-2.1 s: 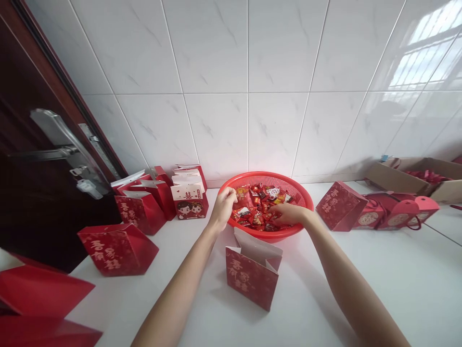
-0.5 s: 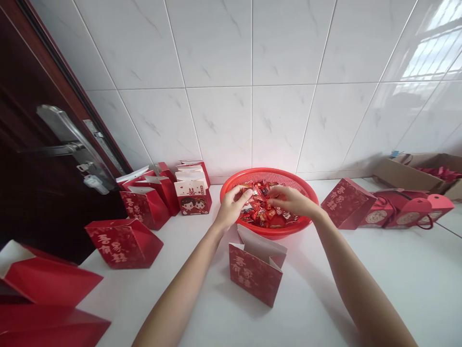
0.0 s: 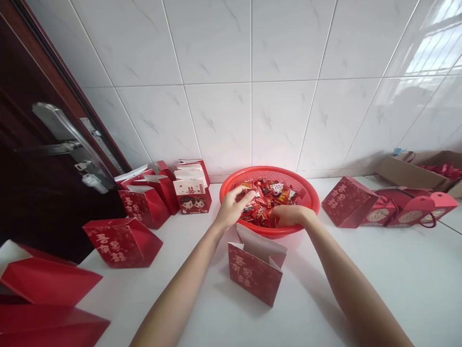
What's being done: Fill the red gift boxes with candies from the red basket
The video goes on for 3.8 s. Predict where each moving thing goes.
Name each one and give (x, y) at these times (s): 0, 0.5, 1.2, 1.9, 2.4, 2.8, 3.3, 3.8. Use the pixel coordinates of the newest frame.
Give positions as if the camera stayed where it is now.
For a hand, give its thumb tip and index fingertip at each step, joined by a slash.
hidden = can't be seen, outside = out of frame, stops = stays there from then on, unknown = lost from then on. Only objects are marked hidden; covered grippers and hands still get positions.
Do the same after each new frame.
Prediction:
left hand: (257, 191)/(255, 197) (256, 191)/(254, 195) (256, 192)/(253, 194) (250, 192)/(245, 196) stops
right hand: (279, 231)/(277, 232) (269, 197)/(271, 204) (270, 191)/(273, 194) (273, 197)/(274, 196) (273, 227)/(266, 228) (262, 227)/(267, 234) (273, 229)/(273, 230) (273, 228)/(274, 233)

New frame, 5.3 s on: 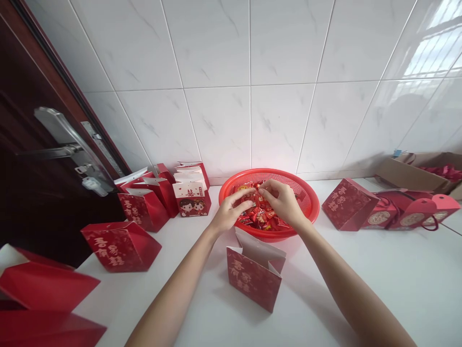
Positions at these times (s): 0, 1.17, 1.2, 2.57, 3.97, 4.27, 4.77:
handful of wrapped candies: (250, 197) (243, 192) (244, 192) (244, 194) (238, 185) stops
left hand: (253, 201)/(258, 190) (245, 191)/(244, 185) (246, 191)/(244, 185) (245, 192)/(245, 186) (237, 188)/(237, 183) (237, 187)/(237, 184) (232, 186)/(232, 182)
right hand: (259, 190)/(260, 194) (262, 228)/(253, 230) (262, 229)/(254, 234) (267, 204)/(277, 214) unknown

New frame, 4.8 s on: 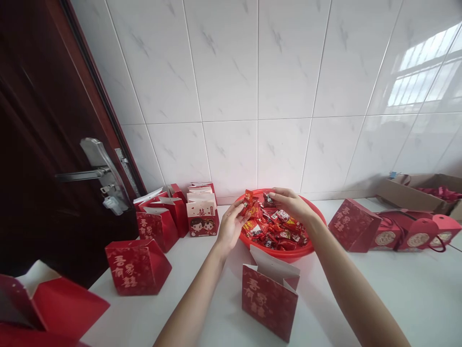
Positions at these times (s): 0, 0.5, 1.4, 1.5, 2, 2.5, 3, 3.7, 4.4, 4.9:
red floral gift box with gold characters: (270, 296) (270, 296) (270, 296) (270, 296) (275, 296) (277, 302) (277, 305) (272, 284) (249, 258) (273, 250)
handful of wrapped candies: (249, 205) (254, 206) (286, 233) (284, 256) (273, 263) (274, 278) (270, 293) hidden hidden hidden
left hand: (246, 205)/(244, 201) (253, 208)/(247, 196) (262, 252)/(259, 258) (265, 264)/(265, 273) (259, 287)/(270, 274) (262, 303)/(270, 280) (262, 310)/(268, 288) (249, 273)/(266, 263) (234, 215)/(238, 212) (242, 220)/(248, 218)
right hand: (268, 194)/(265, 200) (264, 201)/(258, 203) (296, 223)/(291, 228) (292, 246)/(288, 254) (279, 255)/(275, 274) (281, 273)/(289, 293) (283, 287)/(269, 306) (294, 268)/(280, 247) (282, 219)/(282, 224) (284, 216)/(291, 224)

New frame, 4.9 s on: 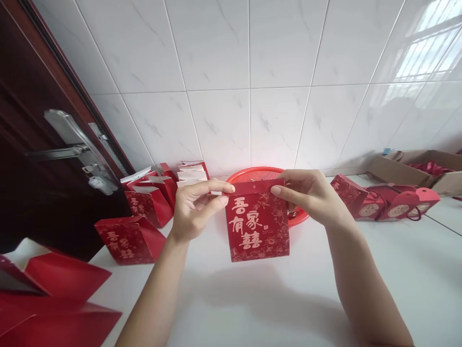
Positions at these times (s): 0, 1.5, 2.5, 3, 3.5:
red floral gift box with gold characters: (258, 222) (445, 217) (424, 218) hidden hidden
red floral gift box with gold characters: (130, 241) (130, 241) (138, 242) (168, 240) (186, 233)
left hand: (227, 195)/(233, 192) (253, 229)/(260, 227) (147, 213)/(148, 202) (180, 222)/(176, 204) (193, 220)/(191, 210)
right hand: (270, 190)/(277, 198) (428, 182)/outside (257, 282)/(243, 280) (258, 281)/(245, 282) (258, 283)/(245, 286)

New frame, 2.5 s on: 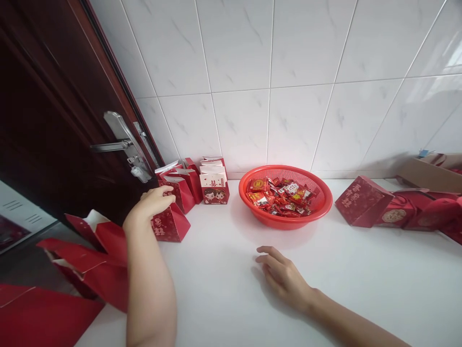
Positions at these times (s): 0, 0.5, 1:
red floral gift box with gold characters: (169, 222) (192, 223) (207, 218)
left hand: (176, 198)/(177, 190) (203, 208)/(199, 193) (213, 207)/(212, 199)

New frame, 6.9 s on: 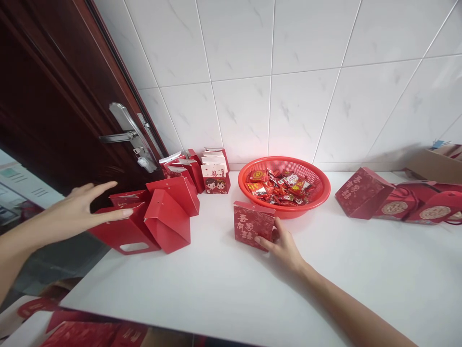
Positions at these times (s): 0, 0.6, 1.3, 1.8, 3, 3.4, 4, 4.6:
red floral gift box with gold characters: (254, 226) (255, 226) (254, 228) (253, 231) (253, 235) stops
left hand: (135, 202)/(112, 182) (248, 201)/(244, 206) (247, 212)/(252, 207) (245, 215)/(252, 206) (267, 190)/(271, 190) (267, 192)/(272, 192) (268, 187)/(271, 188) (267, 187)/(271, 189)
right hand: (255, 236)/(263, 226) (258, 238)/(261, 224) (266, 232)/(261, 211) (269, 229)/(266, 216) (276, 203)/(266, 196) (279, 206)/(264, 198) (274, 204)/(264, 203) (280, 203)/(269, 204)

